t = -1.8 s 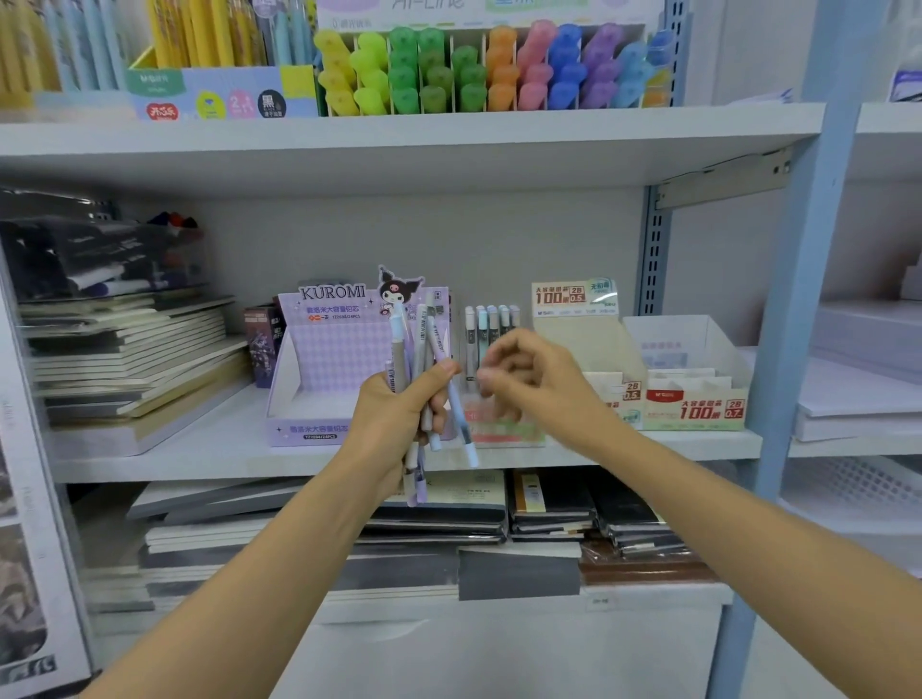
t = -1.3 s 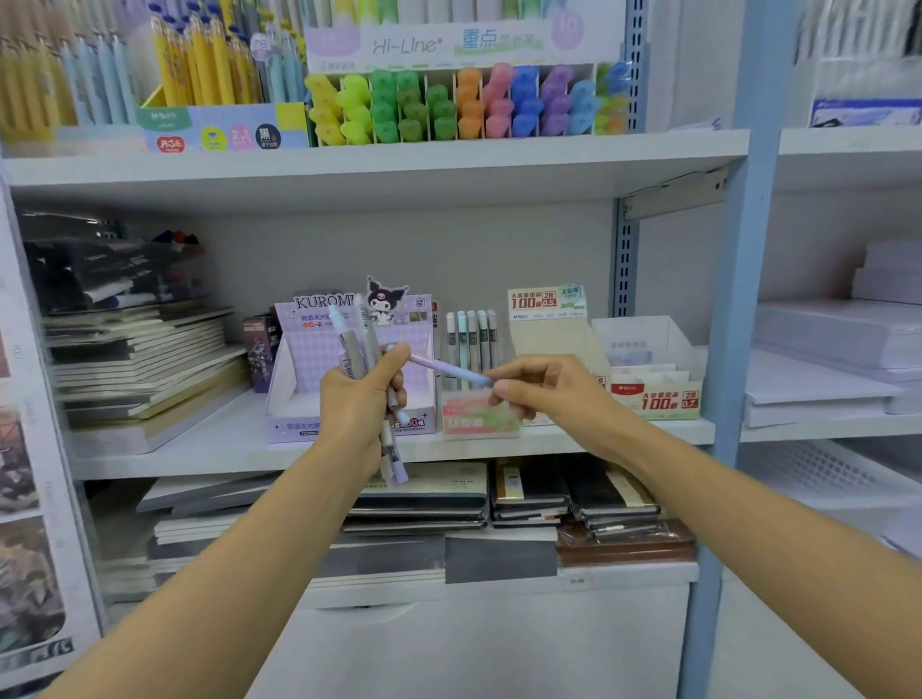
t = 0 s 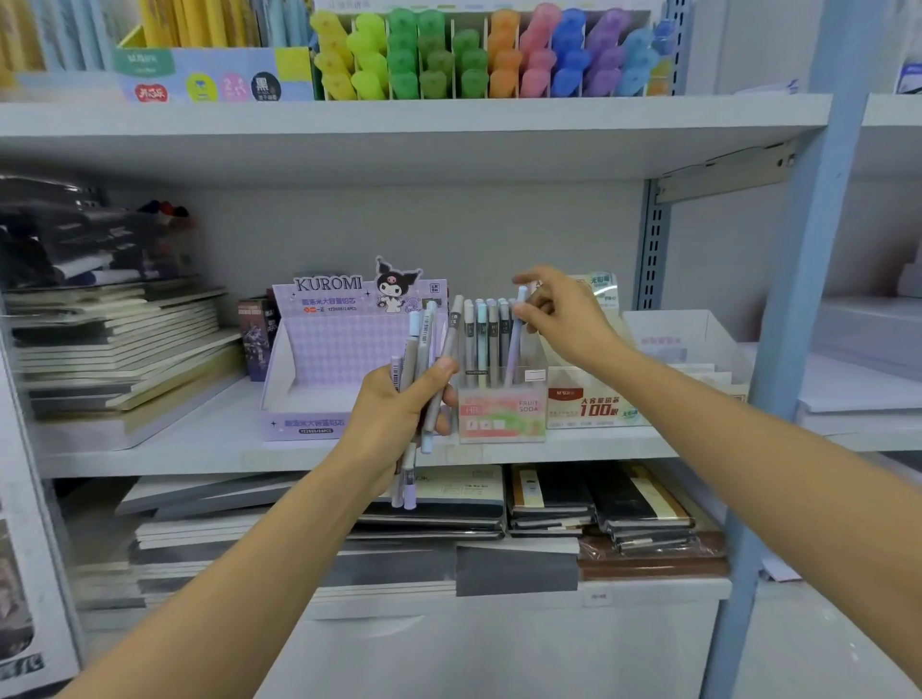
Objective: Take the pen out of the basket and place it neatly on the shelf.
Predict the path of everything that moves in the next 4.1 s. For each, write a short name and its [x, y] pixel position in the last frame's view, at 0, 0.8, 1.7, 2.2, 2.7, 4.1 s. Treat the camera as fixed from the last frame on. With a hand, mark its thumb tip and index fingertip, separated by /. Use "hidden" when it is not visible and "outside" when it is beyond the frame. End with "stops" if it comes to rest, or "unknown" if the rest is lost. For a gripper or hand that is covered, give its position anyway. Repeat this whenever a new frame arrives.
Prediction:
bunch of pastel and grey pens: [418, 396] [434, 405] [426, 410] [426, 415] [427, 422] [412, 410]
grey pen: [444, 369] [477, 359] [531, 334] [519, 345] hidden hidden
blue and lilac pen: hidden [454, 382] [450, 388] [453, 395] [477, 380] [479, 393]
left hand: [450, 357]/[454, 379] [470, 358]/[480, 378] [456, 366]/[476, 375] [463, 375]/[477, 381] [465, 370]/[481, 386] [463, 368]/[460, 387]
right hand: [514, 304]/[513, 287] [491, 309]/[482, 307] [535, 306]/[531, 291] [526, 320]/[524, 299] [510, 317]/[501, 313] [469, 332]/[456, 329]

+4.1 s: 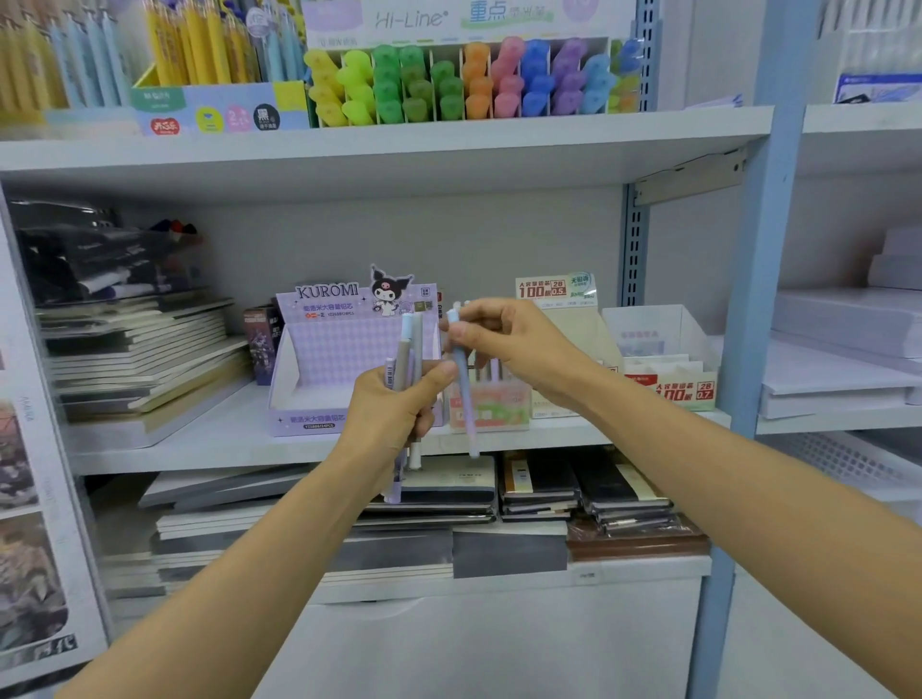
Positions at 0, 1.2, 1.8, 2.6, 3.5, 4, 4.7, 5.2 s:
bunch of pastel and grey pens: [403, 401] [378, 413] [391, 418] [388, 403] [409, 447] [404, 452] [417, 457] [409, 453]
blue and lilac pen: [464, 383] [465, 332] hidden hidden hidden hidden hidden hidden
grey pen: [416, 389] [402, 399] [424, 399] [447, 379] [488, 338] [475, 340] hidden hidden
blue and lilac pen: hidden [380, 406] [396, 408] [391, 400] [419, 440] [418, 442] [432, 451] [489, 367]
left hand: [448, 362]/[446, 379] [417, 374]/[412, 364] [439, 375]/[436, 384] [433, 354]/[429, 359] [437, 402]/[456, 410] [445, 404]/[462, 406] [460, 400]/[476, 407] [464, 393]/[473, 411]
right hand: [453, 329]/[441, 327] [470, 302]/[471, 288] [445, 317]/[436, 312] [468, 399]/[455, 409] [503, 301]/[499, 299] [478, 306]/[478, 300] [458, 360]/[448, 358] [513, 304]/[507, 316]

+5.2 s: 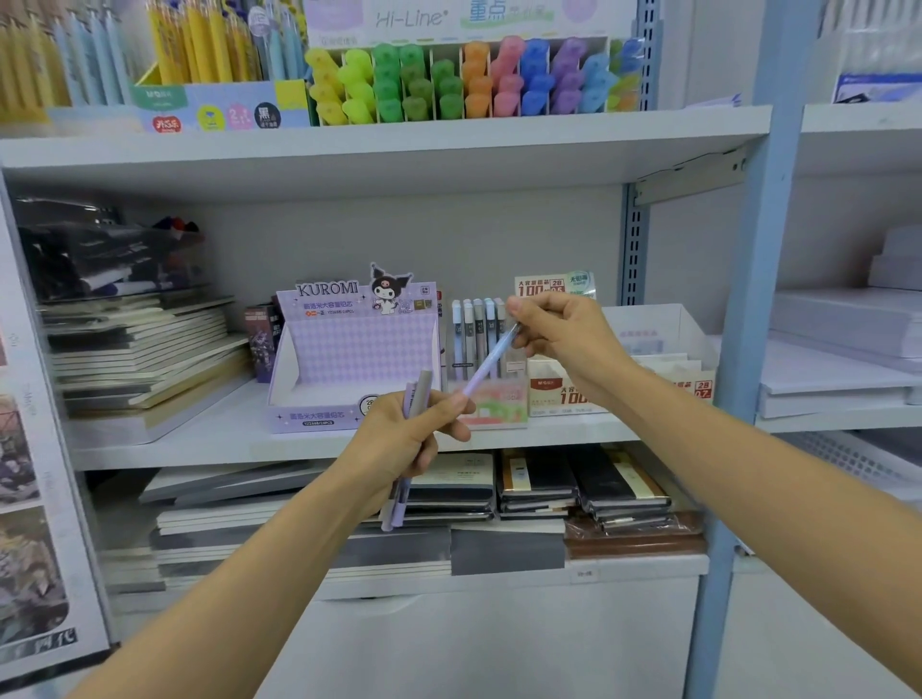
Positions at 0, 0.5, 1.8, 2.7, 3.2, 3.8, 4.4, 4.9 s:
bunch of pastel and grey pens: [406, 450] [393, 457] [401, 444] [366, 418] [407, 419] [409, 418] [422, 412] [421, 413]
blue and lilac pen: [487, 365] [507, 304] [489, 338] hidden hidden hidden hidden hidden
purple and yellow pen: hidden hidden [415, 434] [445, 382] [469, 407] [523, 297] [502, 335] [495, 341]
purple pen: hidden hidden hidden hidden hidden [416, 418] [431, 403] [429, 406]
left hand: [461, 390]/[470, 408] [450, 399]/[445, 417] [427, 384]/[452, 394] [404, 358]/[403, 364] [460, 372]/[459, 378] [425, 366]/[448, 371] [433, 380]/[458, 375] [436, 383]/[459, 386]
right hand: [511, 303]/[504, 315] [540, 263]/[535, 264] [489, 305]/[484, 292] [486, 401]/[487, 409] [457, 348]/[451, 353] [551, 253]/[543, 257] [508, 298]/[505, 288] [502, 305]/[498, 293]

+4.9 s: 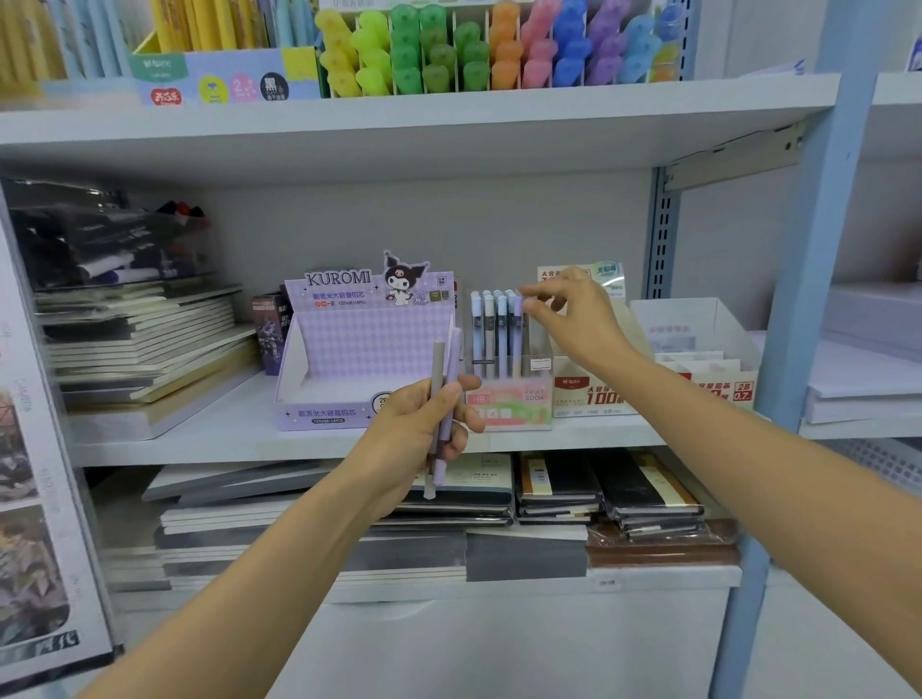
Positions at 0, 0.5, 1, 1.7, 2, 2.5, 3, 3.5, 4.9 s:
purple pen: [448, 406] [484, 365] [469, 360] [545, 300] [554, 308] [535, 322] [525, 333] stops
grey pen: hidden [433, 416] [395, 388] [448, 406] [439, 382] [448, 368] [457, 377] [462, 356] [497, 331]
left hand: [455, 382]/[480, 385] [468, 374]/[488, 390] [446, 342]/[442, 344] [459, 355]/[476, 359] [443, 354]/[474, 356] [450, 369]/[472, 371] [459, 389]/[470, 382] [459, 371]/[451, 350] [467, 430]/[463, 345]
right hand: [526, 298]/[521, 284] [525, 300]/[520, 299] [516, 389]/[513, 417] [589, 237]/[577, 240] [580, 257]/[574, 259] [540, 287]/[533, 279] [532, 300]/[530, 283] [521, 342]/[516, 338] [512, 302]/[510, 301]

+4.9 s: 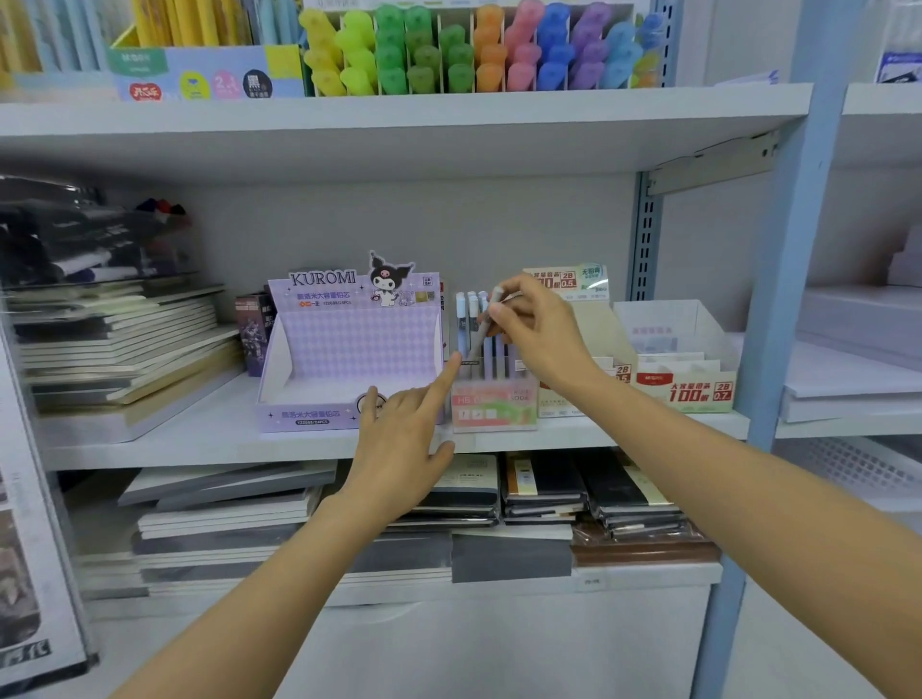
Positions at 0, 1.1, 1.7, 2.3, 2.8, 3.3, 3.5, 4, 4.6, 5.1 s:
grey pen: [483, 331] [460, 346] hidden hidden hidden hidden hidden hidden hidden hidden
left hand: [453, 430]/[449, 345] [404, 596]/[420, 568] outside outside outside outside outside outside outside outside
right hand: [498, 302]/[495, 301] [470, 486]/[460, 476] outside outside outside outside outside outside outside outside

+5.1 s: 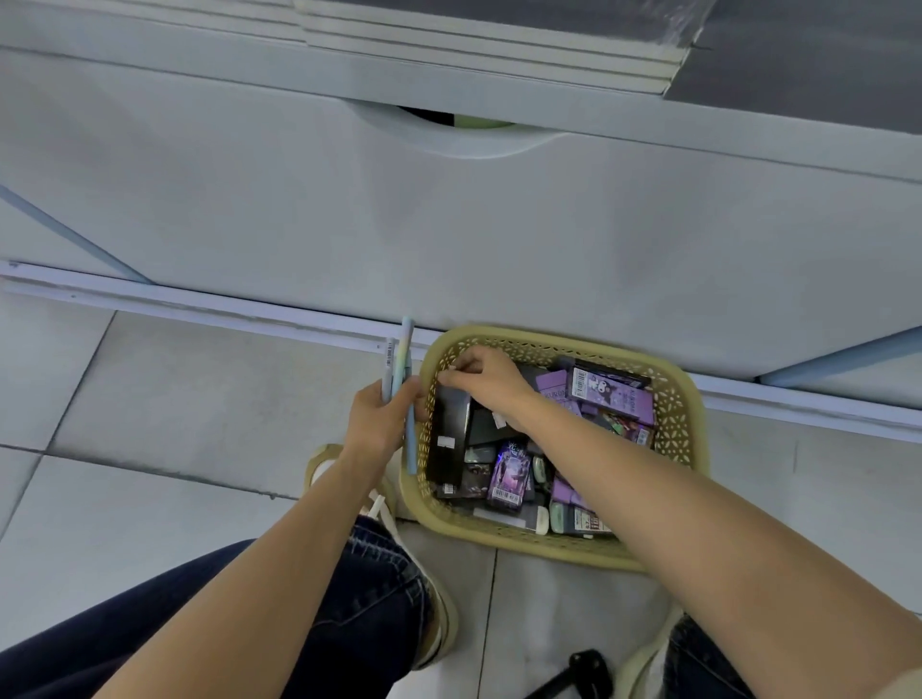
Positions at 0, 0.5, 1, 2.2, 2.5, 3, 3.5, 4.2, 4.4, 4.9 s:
small bunch of grey and rainbow pens: [396, 368] [434, 353] [493, 234] hidden hidden hidden hidden hidden hidden hidden
light blue pen: [411, 429] [448, 442] [483, 406] hidden hidden hidden hidden hidden hidden hidden
grey pen: hidden [525, 350] [652, 380] hidden hidden hidden hidden hidden hidden hidden
left hand: [416, 376]/[420, 393] [465, 369]/[459, 393] [548, 282]/[540, 302] unknown
right hand: [438, 375]/[449, 372] [582, 313]/[597, 312] [604, 337]/[586, 322] unknown

